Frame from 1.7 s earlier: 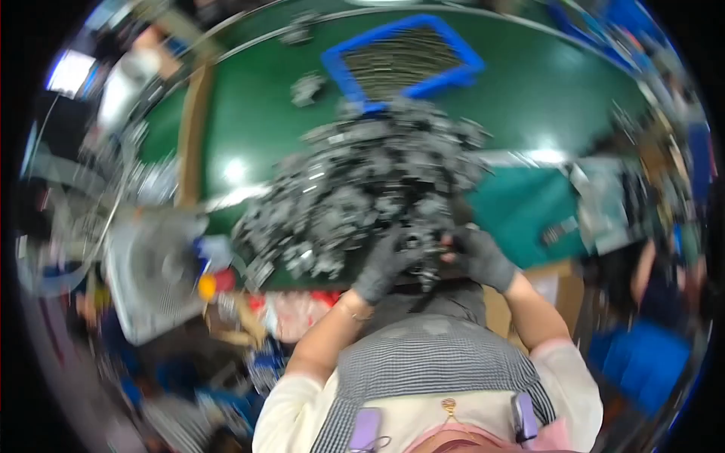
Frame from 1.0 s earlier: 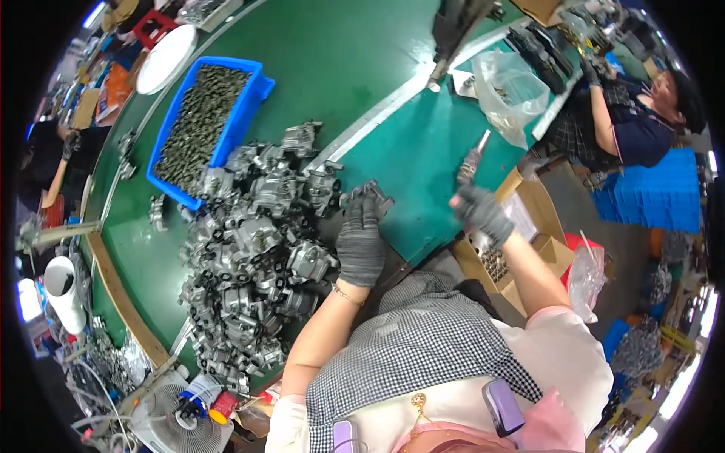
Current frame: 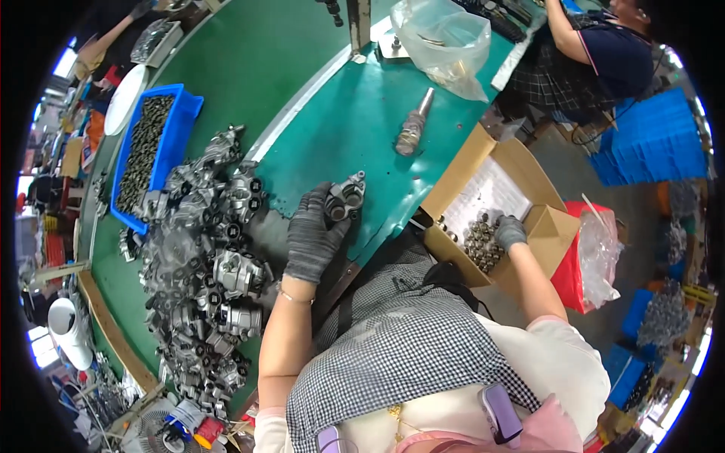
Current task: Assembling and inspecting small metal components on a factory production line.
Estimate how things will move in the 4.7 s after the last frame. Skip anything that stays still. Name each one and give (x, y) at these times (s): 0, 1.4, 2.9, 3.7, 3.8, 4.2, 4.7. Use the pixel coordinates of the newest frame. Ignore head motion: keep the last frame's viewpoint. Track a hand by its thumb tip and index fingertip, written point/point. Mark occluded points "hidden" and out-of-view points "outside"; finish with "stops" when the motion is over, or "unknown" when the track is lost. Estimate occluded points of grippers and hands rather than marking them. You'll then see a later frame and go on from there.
steel punch tool: (413, 125) (413, 125) (313, 116) (503, 158) (487, 184) (495, 234) (466, 202)
grey cast metal housing: (346, 198) (339, 175) (341, 165) (333, 71) stops
grey cast metal housing: hidden hidden hidden hidden hidden (310, 156) (340, 166)
left hand: (345, 217)/(327, 181) (342, 192)/(318, 171) (346, 184)/(338, 162) (253, 163)/(246, 159) (255, 173)/(244, 169) (301, 165)/(291, 154) (345, 186)/(322, 155)
right hand: (497, 229)/(499, 222) (362, 207)/(342, 187) (319, 95)/(327, 113) (497, 140)/(493, 145) (483, 181)/(480, 183) (444, 233)/(440, 227) (419, 186)/(423, 177)

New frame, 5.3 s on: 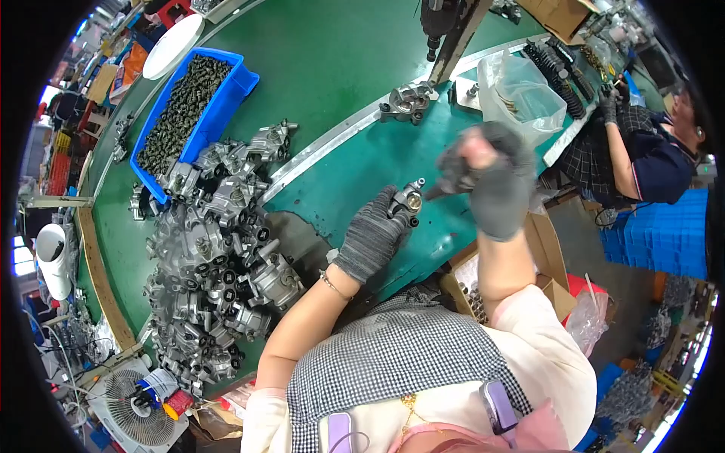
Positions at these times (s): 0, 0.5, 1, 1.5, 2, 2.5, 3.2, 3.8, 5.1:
steel punch tool: (451, 179) (404, 197) (524, 261) (502, 294) (491, 253) (456, 165) (424, 169) (490, 184) (486, 265)
grey cast metal housing: (408, 202) (380, 140) (350, 81) stops
grey cast metal housing: (275, 281) (275, 281) (285, 284) (363, 228) (391, 199) (410, 195) (408, 197) (402, 142) (390, 126)
left hand: (400, 224)/(406, 207) (401, 227)/(400, 195) (285, 236)/(270, 222) (329, 221)/(320, 204) (391, 221)/(375, 179) (404, 222)/(409, 199) (403, 221)/(404, 201) (406, 154)/(392, 124) (379, 215)/(370, 184)
right hand: (428, 153)/(426, 160) (396, 180)/(396, 182) (520, 239)/(517, 238) (467, 293)/(467, 292) (462, 232)/(463, 226) (429, 170)/(435, 164) (427, 139)/(424, 153) (540, 166)/(529, 172) (487, 271)/(494, 272)

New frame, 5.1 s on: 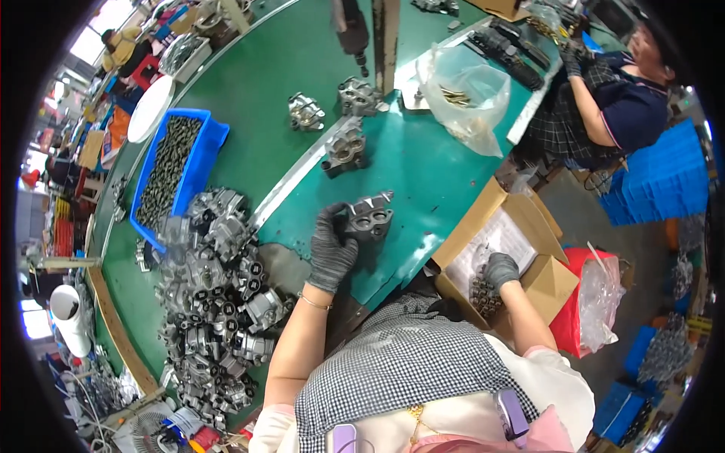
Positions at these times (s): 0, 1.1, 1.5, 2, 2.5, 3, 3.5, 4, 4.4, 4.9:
steel punch tool: (483, 260) (387, 174) (390, 180) (475, 183) (477, 260) (482, 267) (452, 240) (386, 185) (374, 206) (494, 225)
grey cast metal housing: (369, 217) (391, 211) (390, 210) (384, 171) (336, 76) stops
grey cast metal housing: hidden hidden hidden hidden (276, 300) (374, 221) (384, 210) (384, 213) (377, 224) (365, 145)
left hand: (356, 232)/(341, 205) (389, 229)/(388, 213) (383, 232)/(382, 214) (355, 204)/(341, 177) (271, 307)/(270, 301) (366, 253)/(354, 233) (380, 239)/(378, 210) (385, 237)/(384, 220) (383, 236)/(375, 206) (373, 162)/(362, 135)
right hand: (483, 266)/(491, 265) (392, 146)/(391, 159) (396, 163)/(392, 178) (501, 155)/(495, 155) (480, 271)/(485, 268) (482, 268)/(491, 269) (392, 224)/(402, 213) (376, 154)/(380, 167) (364, 180)/(368, 188) (511, 202)/(506, 207)

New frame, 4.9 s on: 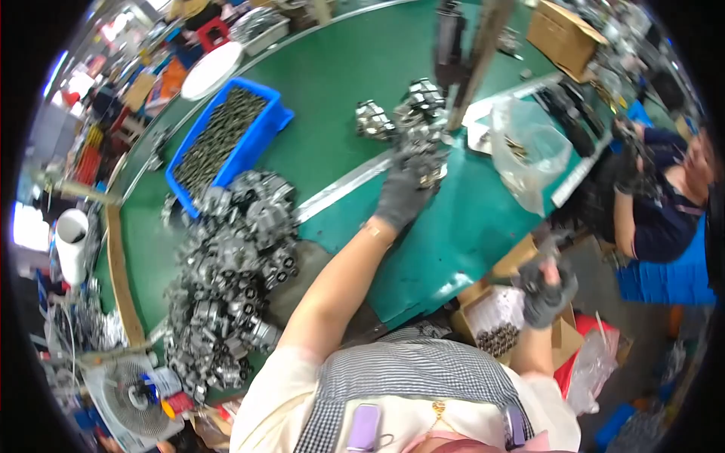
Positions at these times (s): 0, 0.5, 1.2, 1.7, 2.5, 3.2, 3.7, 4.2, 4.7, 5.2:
steel punch tool: (530, 277) hidden hidden hidden (470, 211) (493, 199) (527, 339) (519, 314) (504, 274) (472, 208)
grey cast metal housing: (429, 168) (432, 139) stops
grey cast metal housing: hidden hidden (421, 233) (431, 224) (430, 233) (411, 170) (393, 160) stops
grey cast metal housing: hidden hidden hidden hidden hidden hidden (294, 215) (310, 227) (413, 236) (425, 230)
left hand: (431, 185)/(428, 158) (291, 201)/(285, 176) (408, 252)/(416, 226) (422, 246)/(423, 214) (424, 250)/(429, 223) (412, 196)/(406, 171) (314, 227)/(304, 203) (324, 228)/(310, 204) (409, 249)/(407, 215) (418, 251)/(424, 234)
right hand: (551, 261)/(544, 264) (502, 326)/(509, 317) (512, 311)/(517, 309) (430, 236)/(441, 235) (488, 185)/(472, 197) (535, 180)/(522, 184) (532, 306)/(530, 307) (497, 326)/(502, 322) (490, 264)/(490, 258) (448, 199)/(452, 199)

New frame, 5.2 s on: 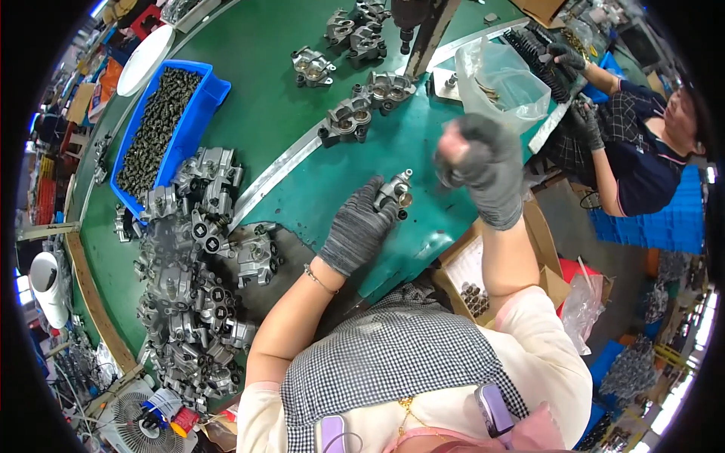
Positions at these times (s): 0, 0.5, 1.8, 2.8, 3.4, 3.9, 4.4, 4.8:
steel punch tool: (451, 168) (445, 172) hidden hidden (438, 162) (397, 186) (516, 223) (522, 302)
grey cast metal housing: (395, 193) (395, 192) (346, 80) stops
grey cast metal housing: (256, 255) (256, 255) (278, 271) (400, 191) (400, 187) (388, 201) (383, 108) (382, 102)
left hand: (390, 216)/(394, 197) (392, 216)/(394, 196) (274, 238)/(261, 233) (386, 216)/(394, 187) (392, 208)/(397, 191) (397, 205)/(388, 172) (392, 126)/(379, 96) (241, 153)/(230, 148)
right hand: (422, 159)/(426, 158) (436, 137)/(430, 145) (468, 288)/(475, 288) (410, 193)/(423, 190) (443, 125)/(435, 129) (399, 158)/(397, 156) (555, 207)/(544, 213) (523, 268)/(522, 274)

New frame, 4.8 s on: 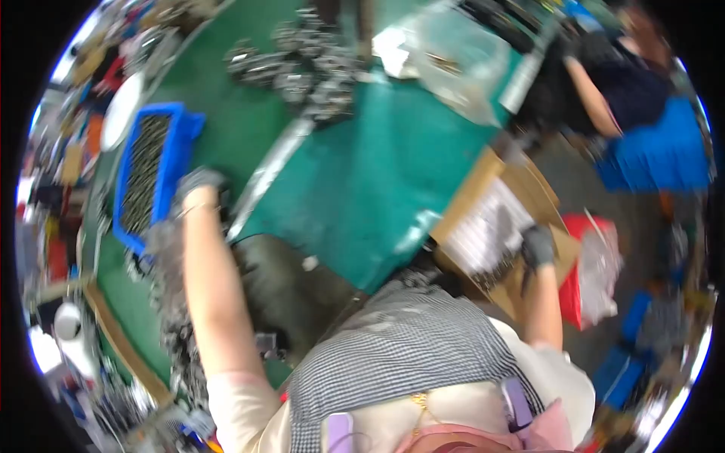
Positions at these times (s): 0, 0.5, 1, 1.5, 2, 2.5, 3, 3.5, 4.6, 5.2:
steel punch tool: (529, 266) (504, 238) (485, 221) (452, 194) (381, 143) (411, 150) (522, 268) hidden hidden (346, 121)
grey cast metal housing: hidden (305, 179) (336, 178) (376, 172) (382, 177) (366, 140) (333, 125) stops
grey cast metal housing: hidden hidden hidden hidden hidden hidden (191, 206) (294, 191) (348, 167) (358, 164)
left hand: (221, 179)/(211, 177) (304, 179)/(302, 149) (341, 197)/(325, 157) (376, 200)/(367, 164) (381, 199)/(379, 177) (366, 164)/(348, 131) (214, 205)/(210, 188) (289, 175)/(294, 163) (359, 183)/(346, 146) (357, 180)/(358, 164)
right hand: (524, 231)/(524, 237) (505, 245)/(514, 243) (499, 217)/(510, 218) (386, 180)/(396, 173) (368, 111)/(376, 126) (447, 116)/(434, 127) (507, 237)/(510, 238) (499, 247)/(502, 243) (362, 166)/(370, 163) (332, 92)/(334, 100)

